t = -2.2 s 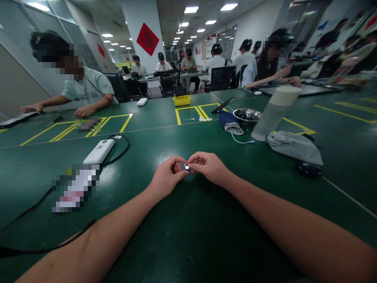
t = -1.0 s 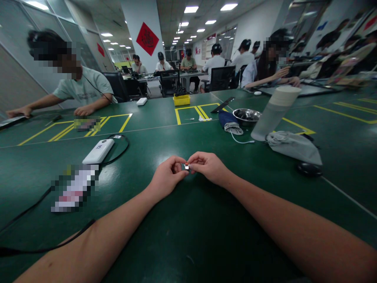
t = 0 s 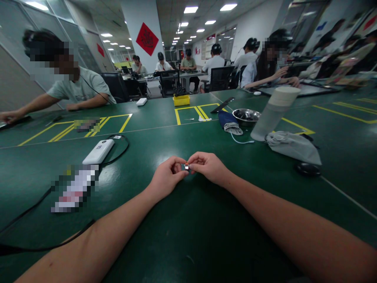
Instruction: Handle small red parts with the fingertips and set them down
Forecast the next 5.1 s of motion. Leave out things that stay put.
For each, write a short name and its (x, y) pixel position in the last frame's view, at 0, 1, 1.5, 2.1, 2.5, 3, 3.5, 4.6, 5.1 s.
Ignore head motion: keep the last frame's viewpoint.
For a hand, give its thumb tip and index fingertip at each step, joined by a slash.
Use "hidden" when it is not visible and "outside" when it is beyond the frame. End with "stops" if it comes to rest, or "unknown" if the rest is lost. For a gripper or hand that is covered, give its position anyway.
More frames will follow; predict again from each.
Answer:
small red, black and silver switch: (187, 167) hidden hidden (250, 151) (248, 152) (196, 171) (195, 171) (189, 175) (191, 170)
small red, black and silver switch: hidden hidden hidden hidden hidden (192, 169) (189, 171) (184, 183) (184, 179)
left hand: (187, 173)/(186, 165) (187, 171)/(188, 166) (187, 172)/(189, 170) (188, 174)/(190, 173) (188, 174)/(189, 173) (186, 171)/(188, 168) (186, 176)/(192, 167) (181, 178)/(189, 162) (186, 178)/(189, 175)
right hand: (189, 167)/(188, 164) (226, 143)/(226, 144) (250, 144)/(253, 148) (250, 138)/(257, 145) (245, 134)/(245, 147) (204, 149)/(199, 162) (196, 169)/(196, 173) (194, 177)/(190, 178) (192, 176)/(193, 175)

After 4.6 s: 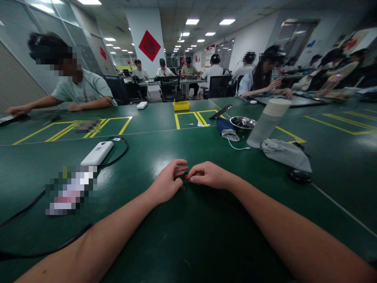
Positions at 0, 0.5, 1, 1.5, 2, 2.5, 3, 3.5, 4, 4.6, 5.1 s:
small red, black and silver switch: (187, 178) (189, 174) (190, 176) (190, 174) (189, 172) (189, 172) (189, 175) (189, 174) (191, 177) (190, 169) (189, 171)
small red, black and silver switch: (183, 187) (182, 182) (182, 178) (177, 173) (185, 172) (185, 173) (185, 176) hidden hidden (184, 171) (182, 170)
left hand: (179, 182)/(188, 166) (184, 182)/(188, 179) (182, 180)/(187, 174) (185, 177)/(184, 174) (185, 174)/(186, 171) (186, 176)/(187, 172) (185, 175)/(191, 173) (187, 178)/(192, 168) (187, 178)/(191, 168) (184, 173)/(185, 168) (184, 174)/(185, 170)
right hand: (193, 181)/(189, 181) (190, 180)/(191, 179) (194, 179)/(190, 177) (194, 178)/(191, 176) (192, 176)/(190, 172) (192, 176)/(190, 172) (191, 179)/(190, 175) (190, 180)/(185, 175) (189, 186)/(190, 177) (191, 174)/(190, 169) (190, 174)/(188, 170)

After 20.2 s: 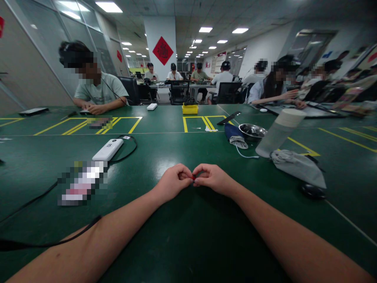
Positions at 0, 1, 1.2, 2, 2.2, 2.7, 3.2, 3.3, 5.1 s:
left hand: (192, 181)/(192, 178) (191, 180)/(193, 177) (192, 180)/(192, 178) (191, 183)/(193, 182) (189, 181)/(192, 180) (188, 181)/(194, 180) (195, 189)/(197, 181) (194, 188)/(196, 184) unknown
right hand: (195, 183)/(194, 176) (195, 181)/(194, 174) (195, 181)/(194, 175) (196, 183)/(194, 176) (195, 183)/(194, 176) (192, 185)/(195, 177) (202, 176)/(196, 173) (200, 180)/(194, 177) (199, 181)/(197, 180)

